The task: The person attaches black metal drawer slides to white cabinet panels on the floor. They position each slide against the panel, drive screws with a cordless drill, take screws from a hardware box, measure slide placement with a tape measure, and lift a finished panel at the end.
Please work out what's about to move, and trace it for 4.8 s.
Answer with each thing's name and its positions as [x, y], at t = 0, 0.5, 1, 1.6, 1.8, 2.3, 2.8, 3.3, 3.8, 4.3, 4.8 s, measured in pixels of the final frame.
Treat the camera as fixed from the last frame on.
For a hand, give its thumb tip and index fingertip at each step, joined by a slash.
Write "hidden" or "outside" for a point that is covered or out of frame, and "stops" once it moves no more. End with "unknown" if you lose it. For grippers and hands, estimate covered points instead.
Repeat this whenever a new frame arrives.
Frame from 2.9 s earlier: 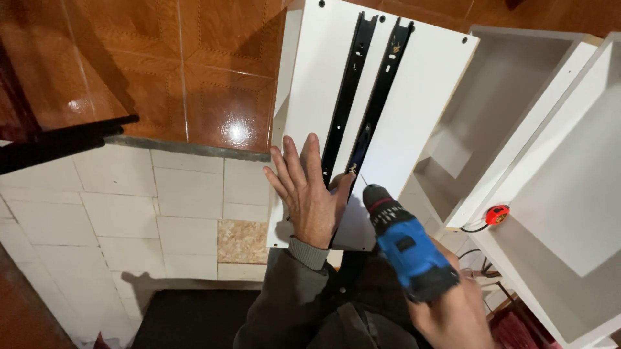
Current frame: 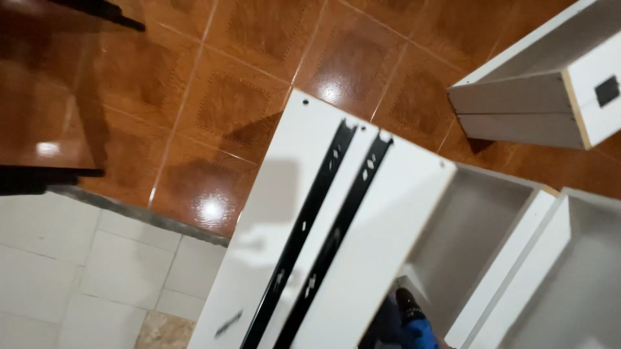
screwdriver bit: [228, 324] [228, 324] [228, 324] [228, 324] [228, 324] [228, 324] [228, 324] [228, 324] [230, 309] outside outside

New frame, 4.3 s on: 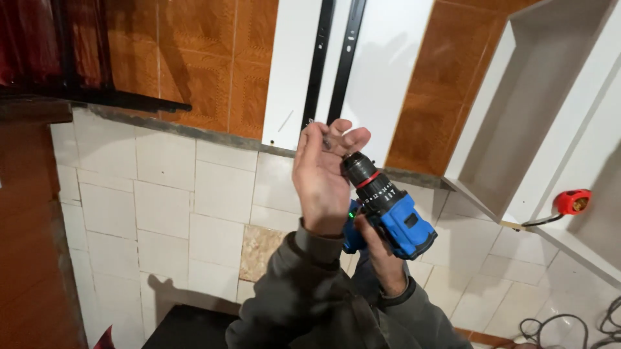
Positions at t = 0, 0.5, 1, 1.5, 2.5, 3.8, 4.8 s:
blue cordless drill: [393, 213] [419, 240] [420, 246] [438, 257] [444, 260] [502, 266] [566, 291]
screwdriver bit: [328, 143] [414, 198] [448, 205] [397, 179] hidden hidden hidden
left hand: [316, 130]/[331, 128] [388, 172]/[405, 178] [421, 183]/[435, 191] [422, 189]/[429, 186] [491, 198]/[496, 203] outside outside
right hand: [363, 223]/[363, 213] [391, 246]/[389, 231] [395, 249]/[392, 237] [404, 245]/[418, 229] [416, 229]/[414, 215] [517, 258]/[511, 248] [567, 281]/[576, 273]

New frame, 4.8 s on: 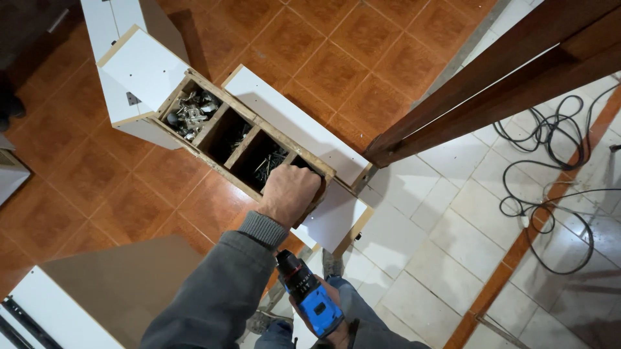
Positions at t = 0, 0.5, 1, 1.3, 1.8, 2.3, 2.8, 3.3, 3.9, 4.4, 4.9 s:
blue cordless drill: [310, 299] [314, 300] [332, 291] [341, 286] [325, 288] [332, 287] [319, 281] [245, 346] outside outside outside
screwdriver bit: hidden hidden hidden hidden hidden [296, 234] [280, 235] [207, 320] outside outside outside
small black screw: hidden hidden hidden hidden hidden hidden [219, 218] hidden hidden hidden outside
left hand: [305, 192]/[300, 197] [305, 194]/[301, 197] [312, 192]/[304, 197] [312, 185]/[306, 192] [313, 193]/[305, 198] [282, 183]/[283, 175] [208, 219]/[213, 211] outside/[159, 345] outside outside outside
right hand: [294, 300]/[298, 286] [292, 348]/[297, 332] unknown

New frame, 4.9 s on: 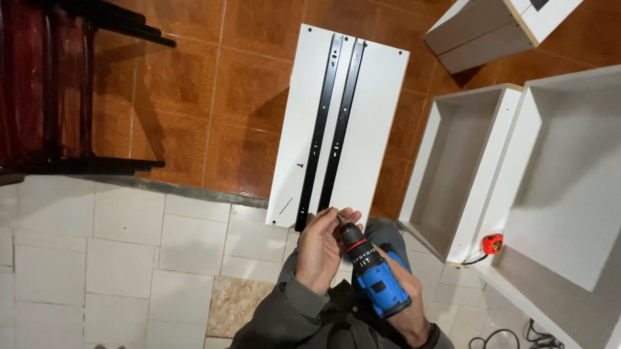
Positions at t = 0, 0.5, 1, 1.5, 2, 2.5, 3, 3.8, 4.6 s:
blue cordless drill: [376, 277] [385, 236] [382, 222] [384, 213] [371, 197] [370, 193] [371, 178] [368, 176] [377, 180]
screwdriver bit: [341, 220] [342, 190] [340, 179] [345, 174] [337, 163] hidden hidden hidden [328, 152]
small black screw: [338, 215] [336, 184] [339, 175] [342, 171] [337, 162] hidden hidden hidden hidden
small black screw: [300, 165] [300, 165] [300, 165] [300, 165] [300, 165] [300, 165] hidden hidden [310, 137]
left hand: [330, 210]/[340, 210] [332, 186]/[345, 185] [334, 177]/[344, 174] [336, 172]/[345, 172] [331, 172]/[340, 161] [333, 174]/[340, 164] [296, 183]/[293, 174] [306, 178]/[306, 170] [314, 161]/[318, 157]
right hand: [370, 276]/[376, 245] [385, 249]/[383, 226] [383, 232]/[380, 195] [386, 229]/[386, 192] [380, 215]/[376, 178] [376, 210]/[372, 175] [382, 198]/[389, 192] [380, 190]/[386, 183] [393, 195]/[384, 164]

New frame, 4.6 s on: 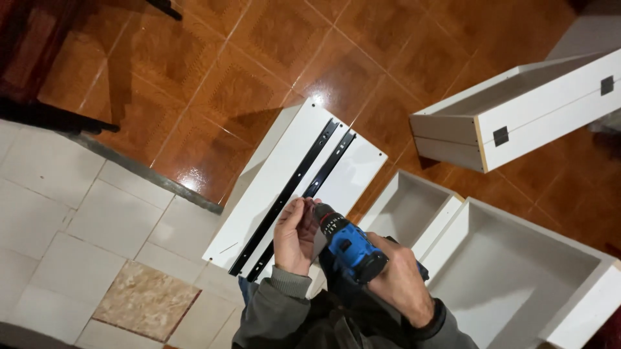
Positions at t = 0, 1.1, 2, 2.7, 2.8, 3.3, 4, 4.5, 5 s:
blue cordless drill: [350, 247] [384, 203] [395, 186] [396, 177] [396, 176] [408, 177] [394, 241] [390, 250] [361, 293]
screwdriver bit: [314, 204] [328, 176] hidden hidden hidden hidden [336, 215] [333, 220] [315, 260]
small black screw: [311, 200] [328, 171] hidden hidden hidden hidden hidden hidden hidden
left hand: [297, 204]/[301, 201] [323, 179]/[328, 172] [326, 184]/[329, 175] [331, 186]/[334, 176] [331, 186]/[334, 176] [339, 192]/[338, 182] [293, 227]/[288, 215] [303, 249]/[296, 238] [244, 252]/[236, 242]
right hand: [359, 267]/[361, 235] [365, 230]/[374, 216] [370, 213]/[382, 205] [378, 203]/[387, 194] [378, 202]/[387, 195] [382, 207]/[395, 201] [365, 271]/[372, 267] [351, 283]/[357, 275] [318, 327]/[328, 321]

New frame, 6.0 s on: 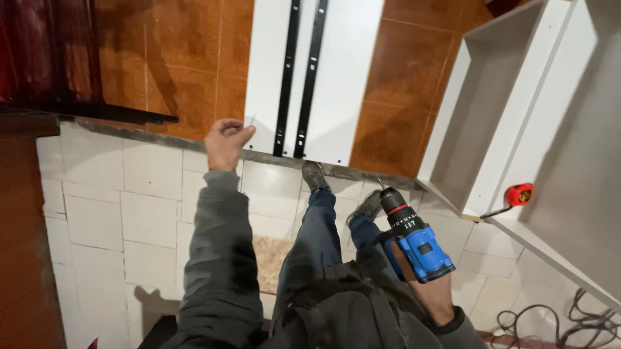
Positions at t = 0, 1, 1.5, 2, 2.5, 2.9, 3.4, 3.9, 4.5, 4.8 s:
blue cordless drill: [417, 244] [527, 198] [560, 166] [577, 168] [566, 164] stops
thin drill bit: [252, 122] [446, 145] [519, 154] [513, 149] [513, 156] [514, 161] stops
black metal drawer slide: [292, 41] [292, 41] [292, 41] [292, 41] [292, 41] [292, 41] [320, 35] [313, 43] [460, 85] [532, 122]
left hand: [251, 128]/[242, 123] [493, 189]/[488, 184] [525, 160]/[513, 161] [524, 155]/[513, 154] [489, 167]/[483, 170] [341, 165]/[339, 161] [295, 129]/[287, 124] [299, 152]/[300, 148] [440, 220]/[435, 205] [499, 221]/[492, 203]
right hand: [394, 248]/[402, 250] [567, 201]/[582, 190] [604, 153]/outside [611, 146]/outside [514, 182]/[530, 177] [387, 169]/[391, 158] [319, 166]/[319, 158] [313, 179]/[309, 169] [451, 242]/[455, 226] [503, 224]/[497, 217]

